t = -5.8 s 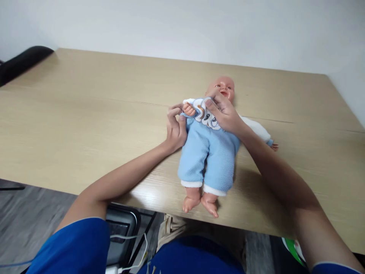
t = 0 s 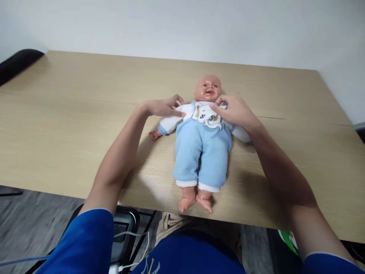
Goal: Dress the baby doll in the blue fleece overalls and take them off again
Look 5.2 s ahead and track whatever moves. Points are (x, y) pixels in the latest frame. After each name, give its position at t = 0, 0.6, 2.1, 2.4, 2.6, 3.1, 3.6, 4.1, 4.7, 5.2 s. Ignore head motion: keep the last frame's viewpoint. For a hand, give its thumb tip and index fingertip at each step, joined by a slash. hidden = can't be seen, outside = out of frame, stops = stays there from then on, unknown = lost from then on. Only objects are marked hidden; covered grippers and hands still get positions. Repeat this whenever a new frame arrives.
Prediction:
left hand: (183, 118)/(183, 106) (225, 118)/(227, 112) (225, 111)/(223, 112) (221, 107)/(222, 105) (218, 106)/(222, 101) (216, 110)/(222, 105) (218, 108)/(223, 104) (219, 108)/(224, 105) (233, 125)/(225, 125) (234, 126)/(237, 119)
right hand: (209, 107)/(216, 110) (250, 143)/(258, 131) unknown

